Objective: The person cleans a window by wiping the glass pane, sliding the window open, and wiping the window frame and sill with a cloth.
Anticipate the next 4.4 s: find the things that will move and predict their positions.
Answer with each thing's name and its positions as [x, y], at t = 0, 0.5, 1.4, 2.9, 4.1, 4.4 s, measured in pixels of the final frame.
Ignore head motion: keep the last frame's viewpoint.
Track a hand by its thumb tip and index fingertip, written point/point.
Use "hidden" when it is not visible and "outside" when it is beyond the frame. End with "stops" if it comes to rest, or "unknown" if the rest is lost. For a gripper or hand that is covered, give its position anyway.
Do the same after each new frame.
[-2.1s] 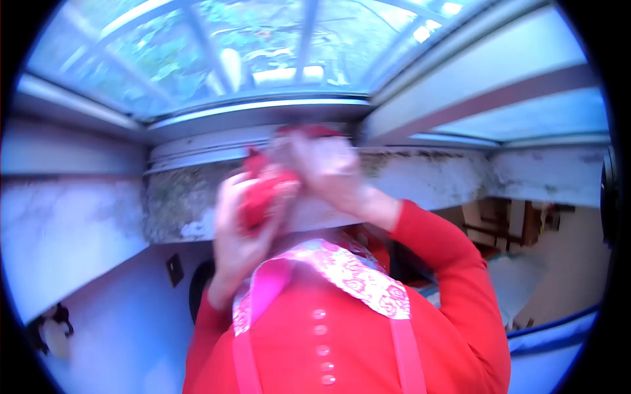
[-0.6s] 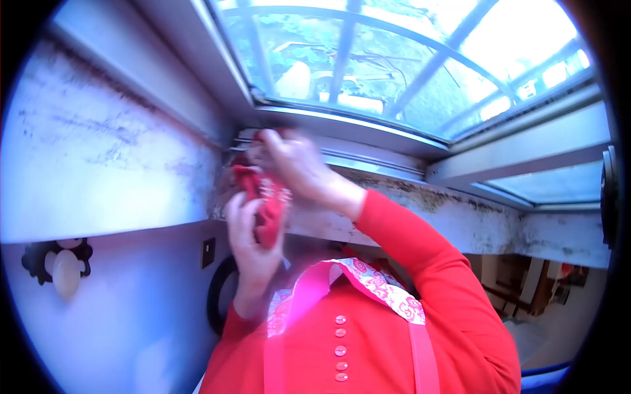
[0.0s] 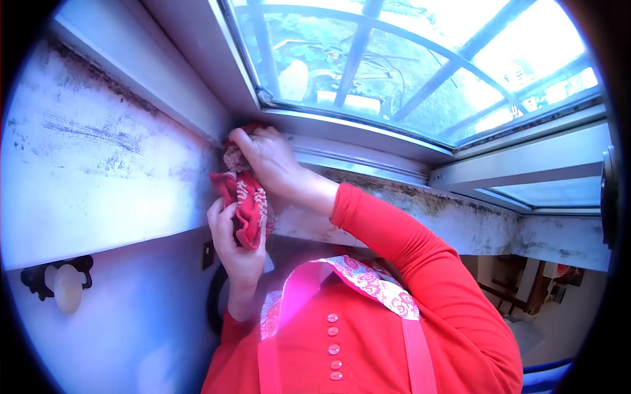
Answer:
red patterned cloth: [243, 189] [290, 188] [260, 188] [286, 223] [416, 192] [343, 178]
left hand: [260, 219]/[240, 202] [301, 234]/[293, 212] [275, 227]/[255, 208] [256, 198]/[261, 163] [325, 249]/[335, 214] [257, 242]/[252, 212]
right hand: [243, 154]/[236, 142] [306, 184]/[295, 158] [262, 169]/[260, 147] [285, 220]/[262, 192] [406, 209]/[420, 191] [339, 185]/[342, 165]

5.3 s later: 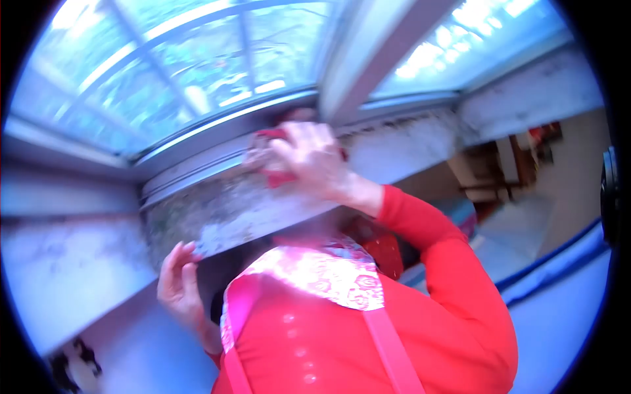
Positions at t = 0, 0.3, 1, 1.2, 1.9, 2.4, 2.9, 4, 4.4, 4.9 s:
red patterned cloth: [281, 155] [338, 169] [427, 135] [367, 146] [404, 153] [227, 232] [163, 235] [180, 243] [181, 242] [374, 179]
left hand: [188, 265]/[178, 244] [216, 231]/[212, 207] [290, 191]/[291, 168] [275, 202]/[277, 180] [145, 278]/[137, 261] [133, 370]/[122, 362] [129, 354]/[118, 345] [129, 361]/[118, 354] [110, 350]/[96, 333] [356, 155]/[370, 118]
right hand: [284, 166]/[279, 144] [333, 194]/[351, 163] [414, 150]/[427, 129] [353, 170]/[362, 146] [398, 167]/[400, 148] [242, 248]/[221, 247] [164, 251]/[152, 242] [199, 254]/[180, 251] [198, 251]/[181, 248] [368, 191]/[363, 153]

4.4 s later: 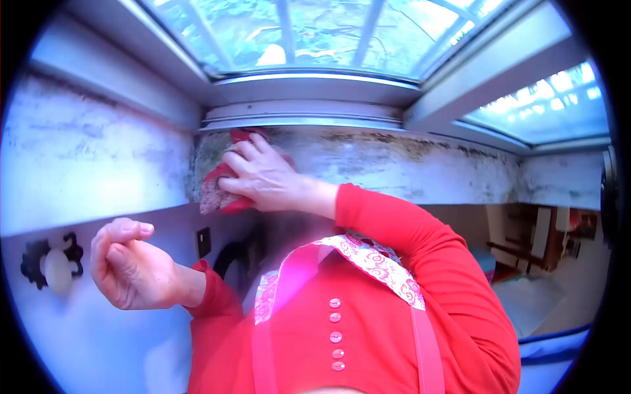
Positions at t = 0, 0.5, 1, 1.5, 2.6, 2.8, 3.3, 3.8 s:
red patterned cloth: [233, 177] [447, 189] [512, 234] [516, 238] [521, 175] [511, 174] [526, 196] [526, 265]
sliding window sash: [537, 106] [537, 106] hidden hidden [466, 21] [429, 2] [431, 12] [512, 99]
left hand: [109, 255]/[101, 230] [483, 145]/[502, 121] [537, 113]/[546, 102] [523, 87]/[530, 82] outside outside outside [483, 144]/[493, 143]
right hand: [246, 193]/[230, 183] [440, 196]/[446, 161] [513, 238]/[516, 226] [518, 246]/[520, 222] [525, 174]/[522, 145] [515, 178]/[507, 138] [532, 201]/[524, 170] [535, 279]/[537, 262]

